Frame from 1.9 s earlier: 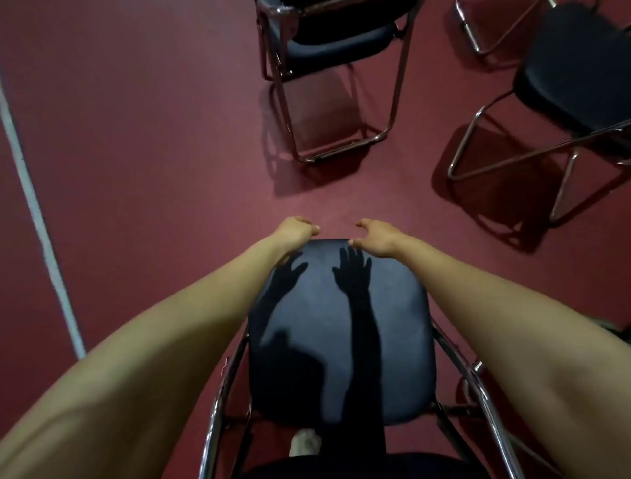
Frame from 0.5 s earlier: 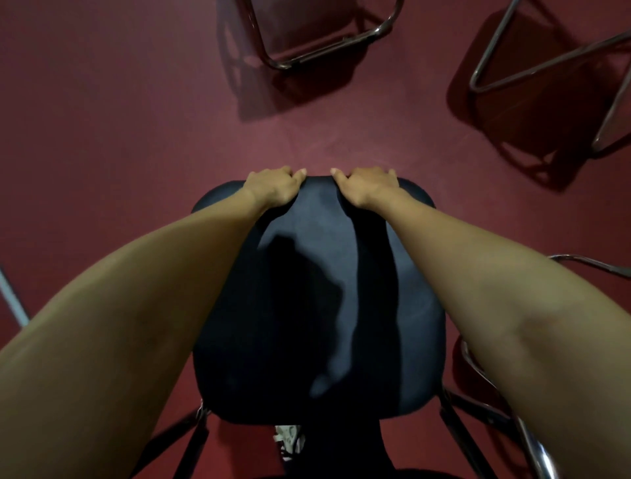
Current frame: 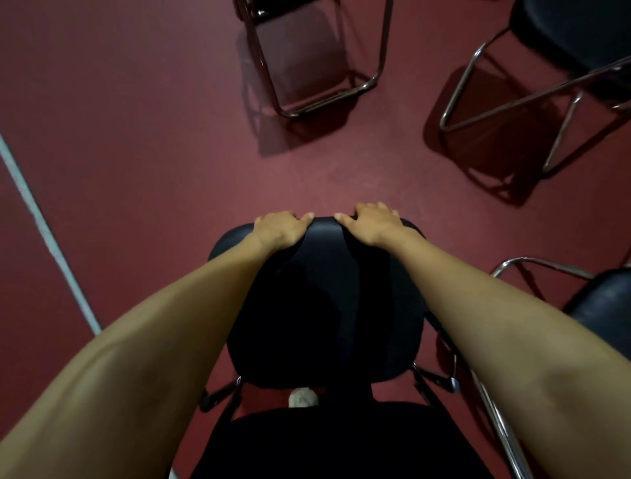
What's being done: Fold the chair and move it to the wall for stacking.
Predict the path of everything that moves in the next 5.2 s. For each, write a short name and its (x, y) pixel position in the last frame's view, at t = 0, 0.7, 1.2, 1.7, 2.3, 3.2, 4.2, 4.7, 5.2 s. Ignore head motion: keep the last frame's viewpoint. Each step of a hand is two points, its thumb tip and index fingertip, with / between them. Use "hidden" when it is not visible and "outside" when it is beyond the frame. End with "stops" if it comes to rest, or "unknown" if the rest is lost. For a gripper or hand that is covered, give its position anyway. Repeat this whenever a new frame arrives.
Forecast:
black folding chair with torn backrest: (323, 331) outside outside outside outside outside outside outside outside
left hand: (311, 213)/(292, 221) (312, 344)/(288, 334) (305, 429)/(286, 448) outside outside outside unknown
right hand: (338, 214)/(360, 212) (339, 389)/(375, 346) outside/(372, 412) (333, 435)/(349, 376) (333, 410)/(348, 359) outside/(357, 462) outside outside outside

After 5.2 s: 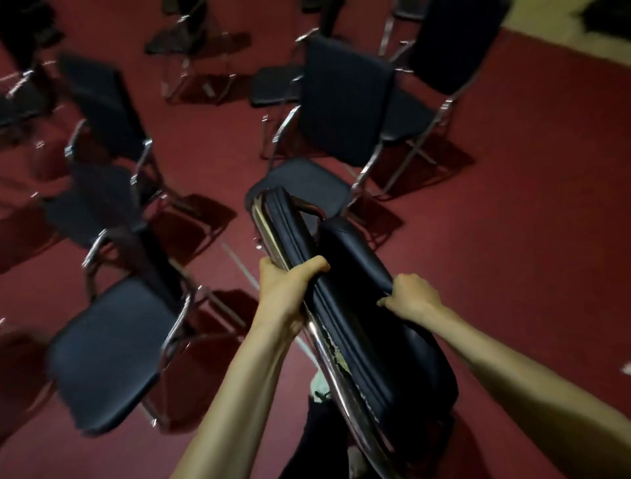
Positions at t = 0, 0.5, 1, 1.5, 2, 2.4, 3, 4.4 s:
black folding chair with torn backrest: (355, 321) (489, 215) (599, 112) outside outside outside outside outside
left hand: (329, 267)/(302, 257) (534, 144)/(501, 132) outside/(611, 38) outside outside outside outside outside
right hand: (379, 301)/(394, 293) (498, 233)/(509, 243) (601, 131)/(609, 141) outside outside outside outside outside

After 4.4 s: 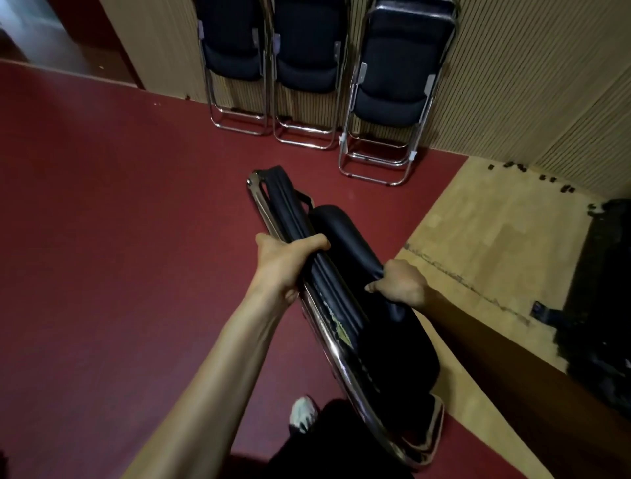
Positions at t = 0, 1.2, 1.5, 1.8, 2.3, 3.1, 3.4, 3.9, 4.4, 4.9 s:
black folding chair with torn backrest: (350, 306) (289, 62) (286, 39) (285, 27) (284, 27) (295, 18) (298, 21) (295, 31) (301, 24) outside
left hand: (328, 241)/(300, 235) outside/(274, 16) outside/(266, 7) outside/(268, 2) outside/(270, 4) outside/(282, 3) outside/(282, 8) outside/(283, 15) outside/(290, 11) outside
right hand: (364, 289)/(380, 283) (303, 73)/(312, 77) (297, 51)/(307, 55) (292, 38)/(299, 40) (288, 39)/(292, 41) (300, 26)/(302, 28) (312, 32)/(313, 29) (309, 40)/(309, 39) (317, 30)/(317, 32) outside

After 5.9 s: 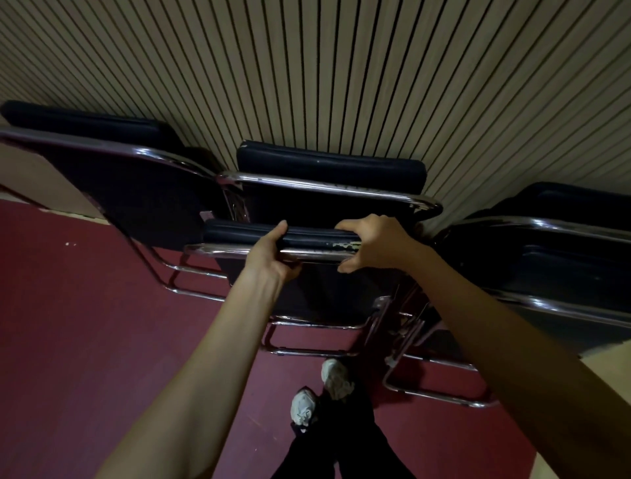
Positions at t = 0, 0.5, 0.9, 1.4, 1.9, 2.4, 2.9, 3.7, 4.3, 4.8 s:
black folding chair with torn backrest: (320, 277) (318, 271) (320, 282) (316, 334) outside hidden hidden hidden hidden hidden
left hand: (298, 224)/(297, 233) (306, 211)/(304, 219) (296, 217)/(298, 227) (244, 320)/(251, 321) outside unknown
right hand: (338, 269)/(335, 222) (345, 254)/(347, 215) (346, 256)/(353, 215) (312, 300)/(313, 250) outside unknown

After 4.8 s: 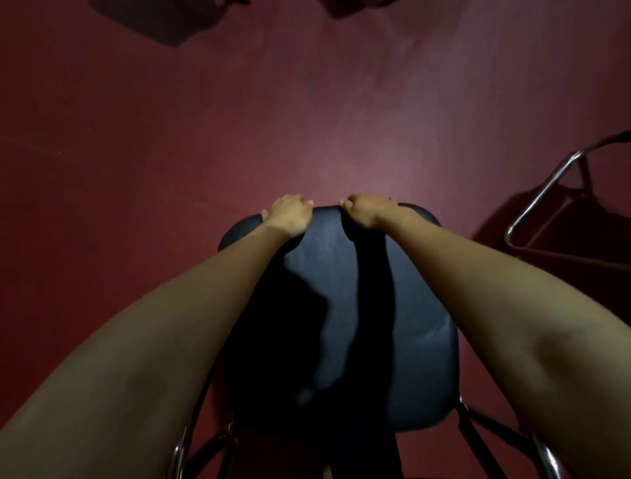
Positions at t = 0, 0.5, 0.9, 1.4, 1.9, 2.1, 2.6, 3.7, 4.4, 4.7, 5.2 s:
black folding chair with chrome frame: (340, 331) (338, 335) (344, 407) outside outside outside outside outside outside outside outside
left hand: (309, 202)/(300, 207) (310, 204)/(292, 214) (312, 239)/(286, 246) (326, 478)/(283, 433) outside outside unknown
right hand: (341, 201)/(351, 206) (342, 202)/(357, 209) (352, 239)/(370, 237) outside/(416, 436) outside outside outside outside outside outside unknown

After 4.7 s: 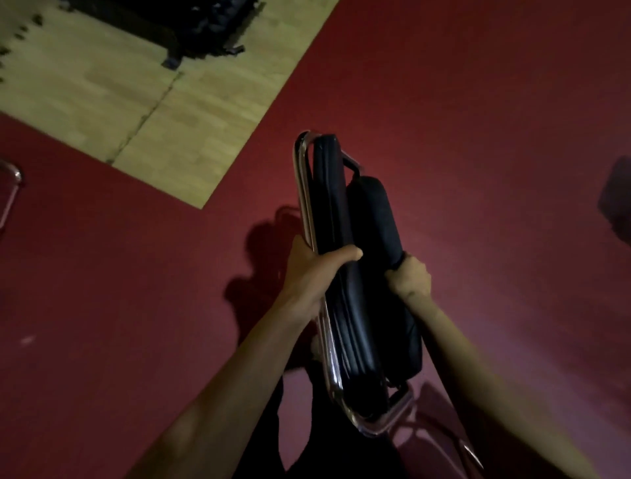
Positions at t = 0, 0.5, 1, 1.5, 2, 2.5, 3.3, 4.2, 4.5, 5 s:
black folding chair with chrome frame: (357, 281) (126, 328) outside outside outside outside outside outside outside outside
left hand: (360, 252)/(332, 236) outside outside outside outside outside outside outside outside outside
right hand: (391, 272)/(396, 262) (170, 271)/(179, 261) outside outside outside outside outside outside outside outside

